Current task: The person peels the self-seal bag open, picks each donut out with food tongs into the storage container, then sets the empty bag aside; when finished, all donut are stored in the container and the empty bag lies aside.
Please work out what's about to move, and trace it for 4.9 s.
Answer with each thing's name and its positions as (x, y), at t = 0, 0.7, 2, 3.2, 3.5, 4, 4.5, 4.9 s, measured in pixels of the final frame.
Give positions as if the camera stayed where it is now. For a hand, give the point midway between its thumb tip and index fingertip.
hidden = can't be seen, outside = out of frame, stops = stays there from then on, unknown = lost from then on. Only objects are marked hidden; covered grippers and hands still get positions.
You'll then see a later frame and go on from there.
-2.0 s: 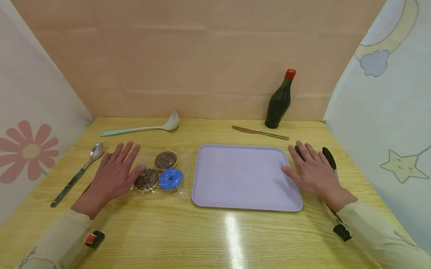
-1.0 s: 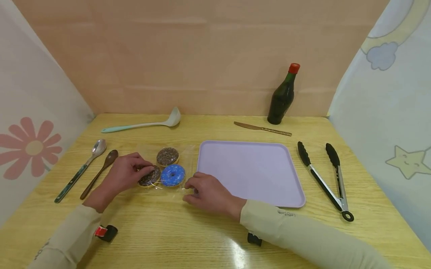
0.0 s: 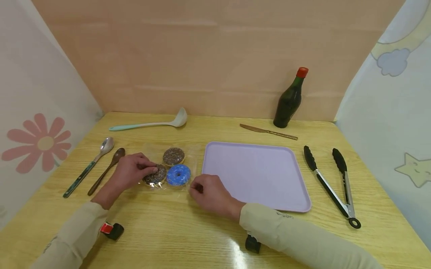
right hand: (192, 194) (203, 193) (193, 182) (201, 175) (196, 171) (200, 170) (207, 169) (200, 162)

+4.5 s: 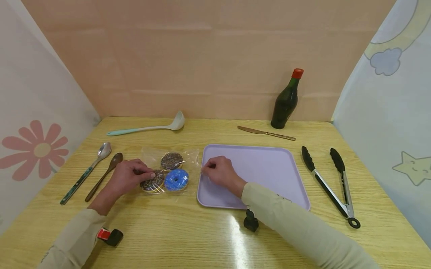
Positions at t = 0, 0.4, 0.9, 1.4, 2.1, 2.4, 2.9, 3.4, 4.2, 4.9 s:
left hand: (154, 177) (154, 176) (155, 177) (154, 177) (155, 177) (155, 177) (154, 177) (154, 176) (154, 170) (154, 168)
right hand: (205, 172) (197, 165) (198, 161) (205, 160) (199, 156) (196, 158) (204, 154) (206, 158) (199, 178) (199, 180)

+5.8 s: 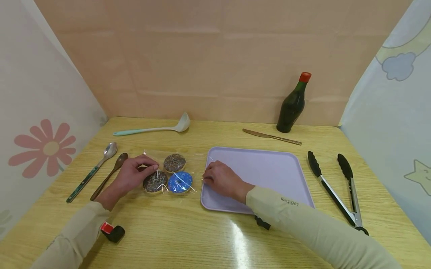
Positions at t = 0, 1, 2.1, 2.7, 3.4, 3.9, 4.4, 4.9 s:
black and steel food tongs: (339, 190) (339, 190) (339, 190) (340, 191) (288, 182) (249, 186) (233, 186) (227, 185)
right hand: (205, 182) (221, 183) (357, 198) (349, 197) (302, 191) (261, 192) (245, 188) (239, 185)

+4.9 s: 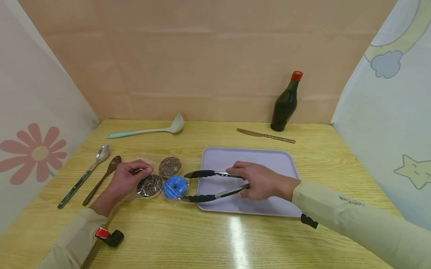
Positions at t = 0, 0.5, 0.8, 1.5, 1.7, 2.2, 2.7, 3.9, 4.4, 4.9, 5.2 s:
blue frosted donut: (176, 188) (176, 187) (175, 187) (185, 179) (196, 175) (219, 162) (223, 157) stops
black and steel food tongs: (222, 185) (219, 183) (219, 184) (232, 184) (243, 182) (261, 175) (262, 171) (230, 182) (210, 180) (205, 179) (205, 179)
right hand: (235, 185) (231, 182) (232, 184) (245, 187) (256, 187) (275, 181) (276, 178) (241, 187) (222, 183) (215, 181) (215, 182)

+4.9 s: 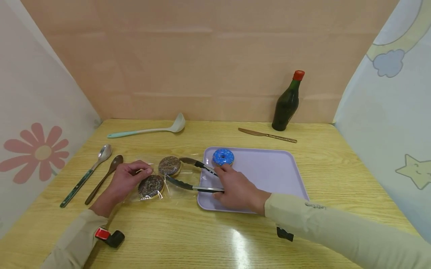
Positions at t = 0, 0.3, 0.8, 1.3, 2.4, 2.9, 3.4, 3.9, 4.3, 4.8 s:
chocolate sprinkled donut: (170, 167) (170, 167) (175, 166) (195, 171) (250, 162) stops
black and steel food tongs: (205, 179) (205, 179) (212, 181) (235, 190) (285, 186) (288, 183) (263, 186) (228, 184) (209, 182) (200, 184)
right hand: (215, 181) (215, 182) (224, 186) (249, 199) (303, 197) (304, 193) (276, 195) (242, 188) (222, 185) (212, 185)

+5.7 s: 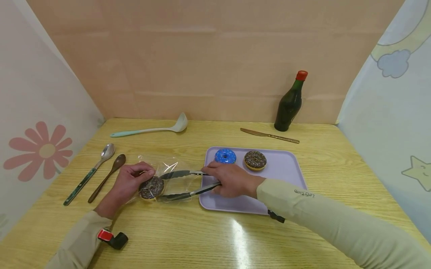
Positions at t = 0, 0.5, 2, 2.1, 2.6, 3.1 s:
chocolate sprinkled donut: (151, 188) (158, 183) (266, 156) (272, 155) (282, 161) (282, 162)
black and steel food tongs: (197, 183) (203, 183) (311, 183) (318, 184) (324, 188) (331, 184)
right hand: (208, 183) (215, 185) (330, 197) (337, 198) (343, 202) (348, 197)

